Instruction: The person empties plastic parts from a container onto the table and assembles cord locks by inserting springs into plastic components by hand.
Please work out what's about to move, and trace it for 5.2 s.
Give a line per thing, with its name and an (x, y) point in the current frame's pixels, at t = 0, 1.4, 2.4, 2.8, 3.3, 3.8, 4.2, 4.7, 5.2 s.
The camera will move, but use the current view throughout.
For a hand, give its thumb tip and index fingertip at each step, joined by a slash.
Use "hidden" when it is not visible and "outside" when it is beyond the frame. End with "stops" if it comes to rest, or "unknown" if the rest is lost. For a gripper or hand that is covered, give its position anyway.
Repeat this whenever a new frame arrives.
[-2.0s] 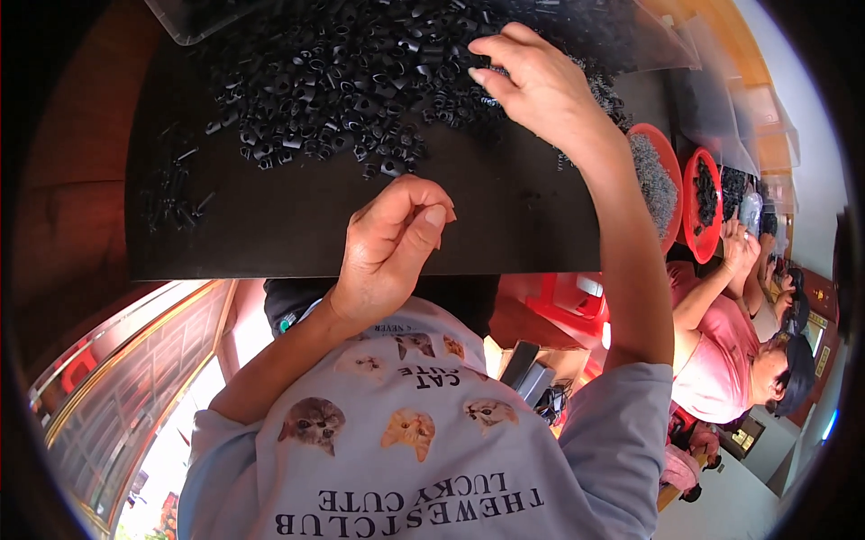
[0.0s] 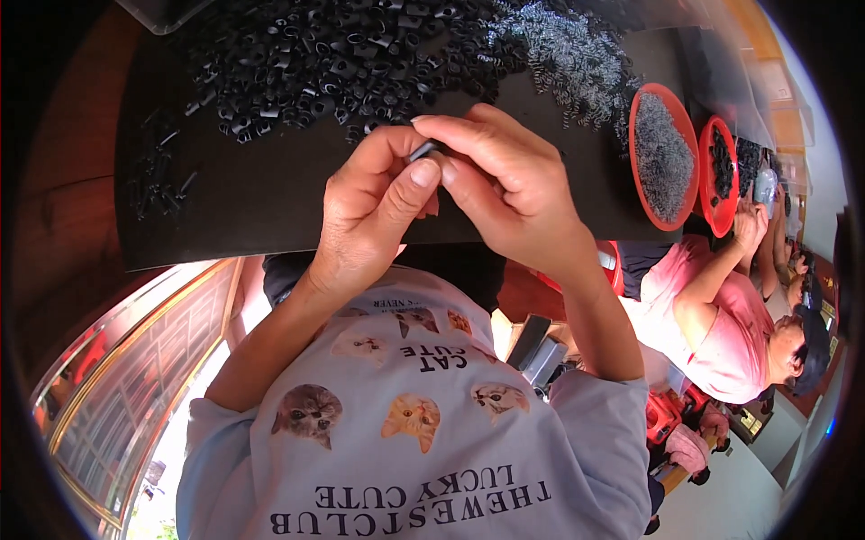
black plastic cord lock housing: (423, 150) (443, 170) (441, 158) (432, 151) (433, 151) (425, 146) (435, 159) stops
small metal spring: hidden hidden (535, 91) (466, 145) (445, 147) (444, 152) (444, 157) stops
left hand: (419, 158)/(438, 145) (440, 176)/(445, 186) (432, 164)/(447, 177) (417, 153)/(441, 160) (417, 157)/(443, 163) (407, 151)/(437, 149) (425, 164)/(446, 173) stops
right hand: (446, 156)/(435, 124) (554, 102)/(550, 91) (541, 102)/(537, 81) (479, 133)/(477, 127) (453, 128)/(452, 124) (450, 161)/(435, 140) (504, 140)/(497, 120) (490, 90)/(482, 80) (491, 107)/(484, 95)

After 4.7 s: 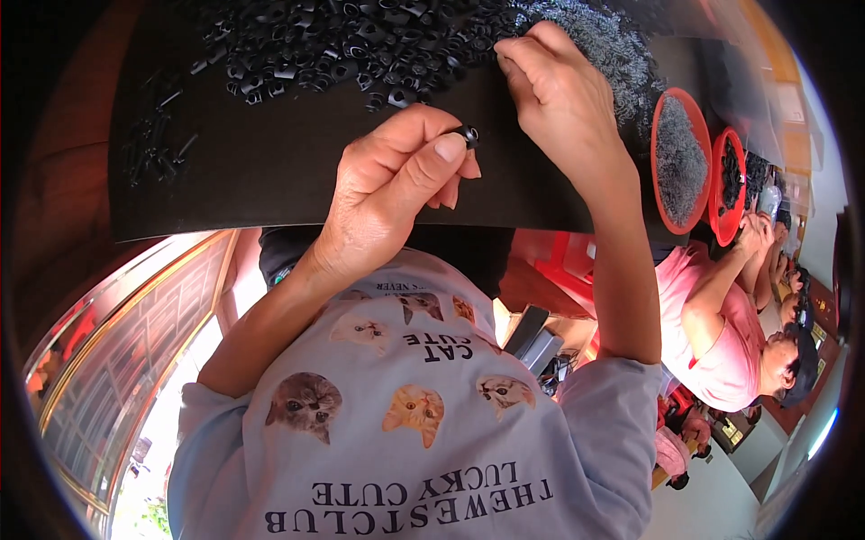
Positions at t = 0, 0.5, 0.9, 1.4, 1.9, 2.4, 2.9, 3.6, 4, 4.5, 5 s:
black plastic cord lock housing: (465, 136) (467, 138) (467, 138) (466, 137) (466, 137) (469, 137) (464, 134) (459, 126) (467, 125) (484, 141) outside
black plastic cord lock plunger: hidden hidden hidden (492, 86) (490, 122) (482, 129) (472, 133) (466, 127) (475, 117) (492, 124) outside
right hand: (516, 73)/(509, 62) (517, 90)/(511, 77) (506, 92)/(500, 76) (501, 97)/(504, 81) (504, 124)/(501, 105) (499, 129)/(493, 126) (486, 137)/(476, 129) (483, 127)/(482, 130) (454, 160)/(482, 118) (469, 158)/(503, 133) outside

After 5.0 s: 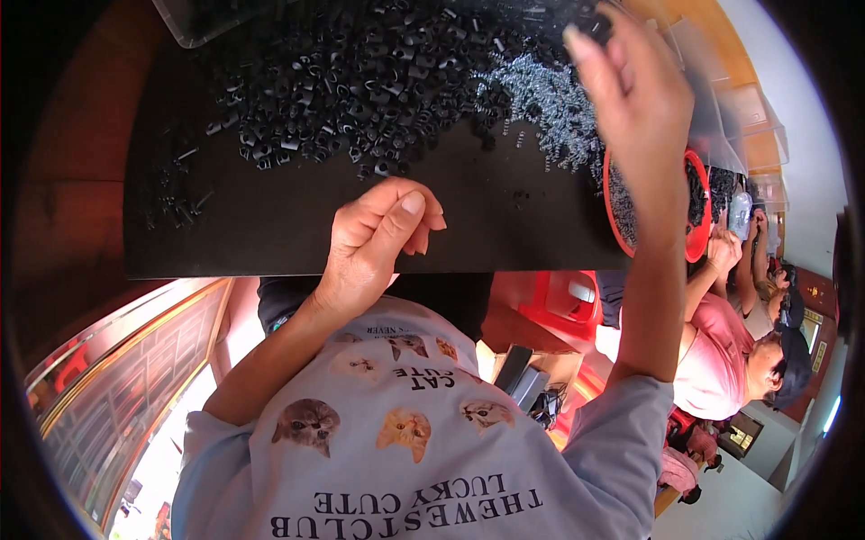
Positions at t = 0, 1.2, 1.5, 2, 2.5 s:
black plastic cord lock housing: hidden hidden (446, 162) (437, 203) (431, 203)
left hand: (413, 193)/(436, 213) (426, 202)/(443, 223) (426, 189)/(440, 188) (427, 202)/(439, 206) (420, 204)/(432, 205)
right hand: (574, 47)/(600, 16) (450, 82)/(462, 75) (452, 153)/(464, 145) (472, 189)/(470, 177) (534, 150)/(528, 140)

